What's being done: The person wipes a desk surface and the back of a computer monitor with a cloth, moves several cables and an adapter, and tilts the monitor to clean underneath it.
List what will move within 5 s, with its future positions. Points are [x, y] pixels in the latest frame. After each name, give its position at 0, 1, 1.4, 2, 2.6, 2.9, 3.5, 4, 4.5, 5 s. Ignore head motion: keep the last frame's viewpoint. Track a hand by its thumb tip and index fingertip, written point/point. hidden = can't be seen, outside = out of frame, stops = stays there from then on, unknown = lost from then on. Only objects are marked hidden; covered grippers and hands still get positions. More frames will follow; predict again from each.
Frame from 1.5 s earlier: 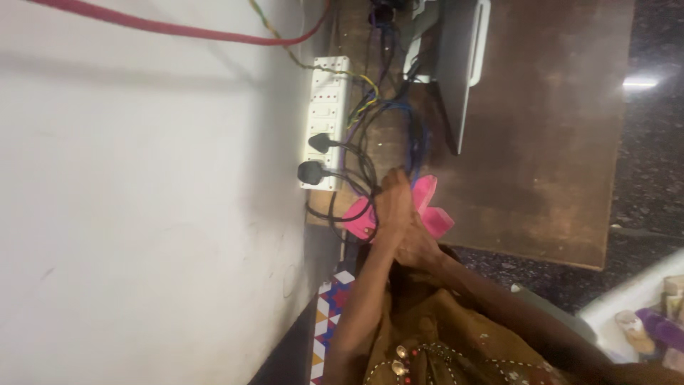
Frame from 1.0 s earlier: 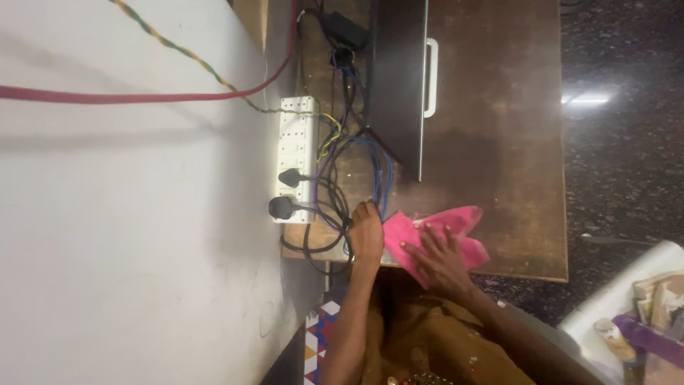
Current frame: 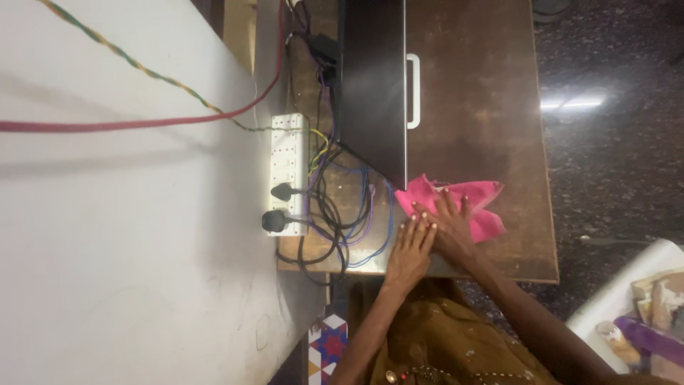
pink cloth: [454, 205] [470, 145] [509, 157] [467, 211] [432, 136] [438, 130] [446, 111] [457, 107] [455, 119] [494, 145]
black monitor with silver stand: [374, 91] [374, 91] [374, 91] [374, 91] [370, 76] [378, 60] [400, 55] [407, 43] [426, 44] [439, 41]
left hand: [425, 250]/[430, 223] [429, 245]/[418, 215] [427, 246]/[415, 218] [413, 243]/[412, 225] [376, 157]/[369, 149] [382, 150]/[372, 141] [435, 138]/[422, 135] [447, 120]/[418, 77] [428, 139]/[411, 100] [446, 141]/[416, 80]
right hand: [420, 245]/[414, 208] [439, 158]/[439, 136] [475, 173]/[475, 147] [461, 226]/[462, 209] [424, 159]/[425, 129] [417, 134]/[408, 119] [426, 125]/[418, 95] [433, 118]/[428, 103] [443, 128]/[438, 116] [453, 123]/[451, 104]

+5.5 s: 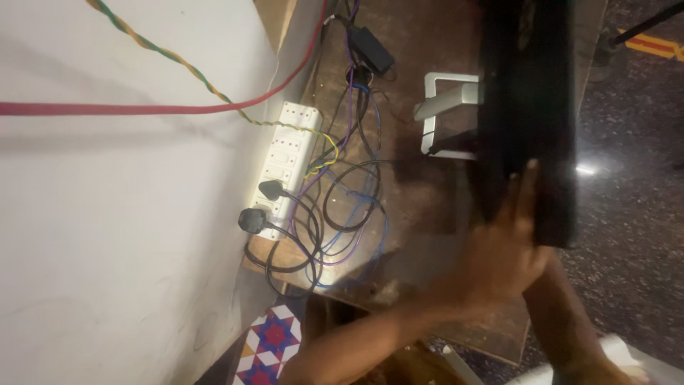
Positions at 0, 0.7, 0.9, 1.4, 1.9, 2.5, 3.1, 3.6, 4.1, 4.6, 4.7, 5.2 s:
pink cloth: hidden hidden hidden [524, 264] [478, 249] [466, 248] [473, 247] [455, 247] [327, 195] [324, 239] [320, 241] [316, 240]
black monitor with silver stand: [526, 107] [545, 99] [551, 94] [535, 95] [514, 119] stops
black power adapter: [370, 50] [370, 50] [370, 50] [370, 50] [370, 50] [370, 50] [370, 50] [370, 50] [370, 50] [349, 47] [346, 50] [357, 23]
bunch of blue, purple and black cables: [353, 219] [353, 219] [353, 219] [353, 219] [373, 219] [366, 212] [357, 218] [350, 234] [327, 190] stops
left hand: [555, 233]/[528, 167] [557, 203]/[534, 139] [548, 204]/[531, 136] [512, 252]/[494, 196] [386, 177]/[389, 169] [385, 133]/[383, 108] [363, 126]/[362, 132] [378, 188]/[376, 169] [336, 202]/[325, 178] [323, 249]/[306, 214] [322, 250]/[304, 218] [317, 250]/[301, 220]
right hand: [490, 180]/[498, 159] [493, 169]/[503, 146] [493, 169]/[503, 146] [479, 217]/[488, 193] [460, 254]/[466, 234] [444, 251]/[455, 234] [451, 247]/[459, 230] [441, 257]/[446, 240] [337, 186]/[326, 169] [360, 56]/[370, 44] [349, 66]/[362, 57] [364, 42]/[371, 27]

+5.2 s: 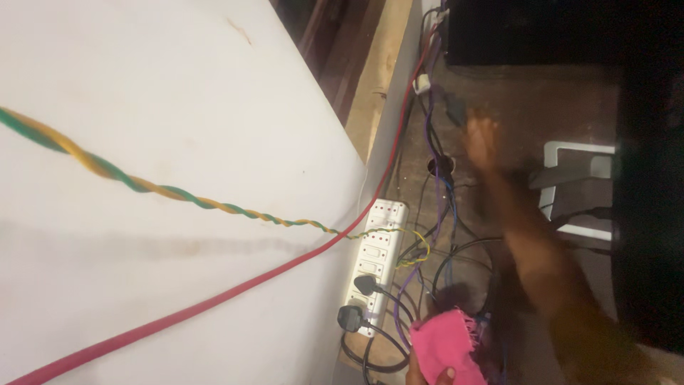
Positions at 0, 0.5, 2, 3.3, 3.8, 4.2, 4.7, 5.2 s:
pink cloth: [447, 346] [443, 340] [433, 312] [549, 133] [469, 91] [471, 65] [453, 112] [442, 203]
black power adapter: [455, 111] [536, 76] [508, 120] stops
left hand: [451, 360]/[426, 321] [452, 361]/[426, 322] [443, 347]/[418, 313] [443, 220]/[422, 196] [438, 213]/[423, 191] [445, 223]/[425, 200] [443, 243]/[419, 216] [442, 310]/[412, 273]
right hand: [464, 126]/[468, 111] [523, 88]/[545, 87] [428, 134]/[433, 133] [472, 149]/[486, 121] [435, 130]/[427, 113] [424, 109]/[426, 93] [412, 167]/[406, 154] [423, 201]/[408, 196]

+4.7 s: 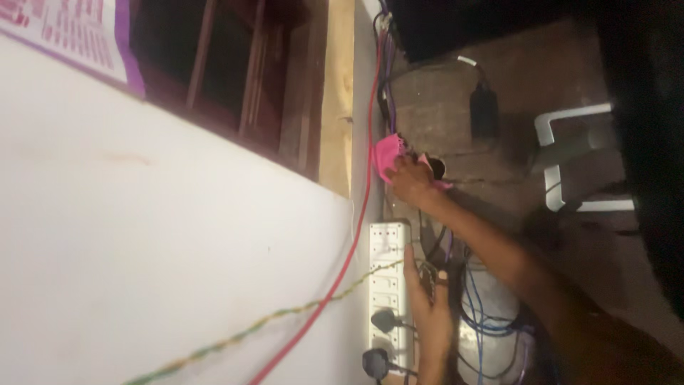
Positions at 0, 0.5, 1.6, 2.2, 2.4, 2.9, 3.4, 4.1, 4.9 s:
pink cloth: [400, 160] [407, 199] [486, 274] [573, 305] [547, 311] [586, 352] stops
bunch of blue, purple and black cables: [476, 308] [476, 308] [476, 308] [476, 308] [476, 308] [509, 369] [510, 346] [509, 336] outside
left hand: [441, 274]/[410, 247] [456, 352]/[417, 315] outside outside outside outside outside [508, 343]/[489, 321] outside
right hand: [397, 184]/[389, 171] [417, 218]/[401, 215] [514, 315]/[493, 297] [565, 334]/[549, 304] [536, 326]/[527, 307] [488, 293]/[489, 287] [487, 299]/[490, 285] [567, 312]/[563, 298] outside

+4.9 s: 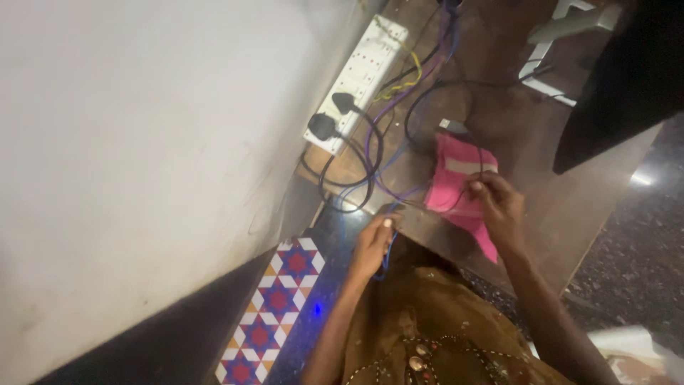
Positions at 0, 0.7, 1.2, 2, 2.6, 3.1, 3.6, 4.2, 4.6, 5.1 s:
pink cloth: [462, 187] [462, 187] [483, 181] [527, 187] stops
bunch of blue, purple and black cables: [393, 203] [358, 236] [354, 240] [372, 217] [396, 220] [367, 214] [360, 208] [373, 205] [370, 194] [370, 185]
thick black looped cable: [438, 113] [438, 113] [438, 113] [438, 113] [438, 113] [438, 113] [420, 127] [423, 139] [435, 132] [435, 132]
left hand: [390, 223]/[403, 222] [348, 272]/[355, 267] [318, 290]/[327, 283] [371, 287]/[380, 278] [389, 286]/[404, 266] [329, 268]/[342, 258] [320, 270]/[330, 264] [346, 263]/[353, 258] [331, 254]/[341, 245] [326, 244]/[336, 234]
right hand: [475, 187]/[470, 182] [364, 290]/[353, 285] [457, 199]/[452, 192] [426, 181]/[434, 180] [408, 292]/[402, 281] [427, 194]/[427, 185] [409, 163]/[407, 154] [406, 178]/[401, 159] [476, 127]/[481, 114] [445, 110]/[446, 99]

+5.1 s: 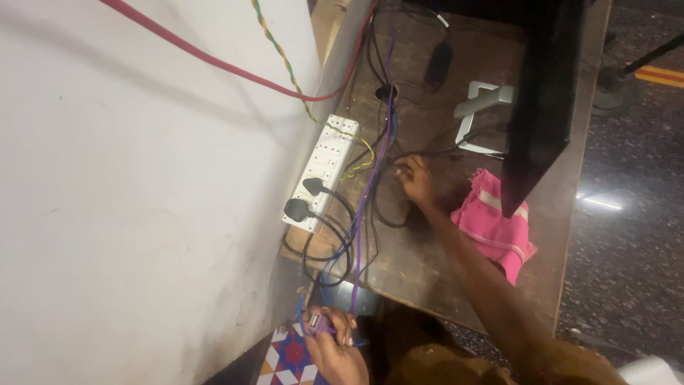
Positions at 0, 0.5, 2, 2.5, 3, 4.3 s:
black power adapter: [438, 64] [438, 64] [399, 62] [397, 60] [387, 65] [387, 65]
bunch of blue, purple and black cables: [351, 255] [350, 246] hidden hidden [355, 210] [341, 230]
left hand: [317, 322]/[324, 310] [315, 307]/[330, 299] unknown
right hand: [401, 173]/[399, 163] [409, 178]/[409, 172] [386, 78]/[394, 63] [381, 78]/[391, 60] [385, 94]/[390, 82] [454, 115]/[463, 108]

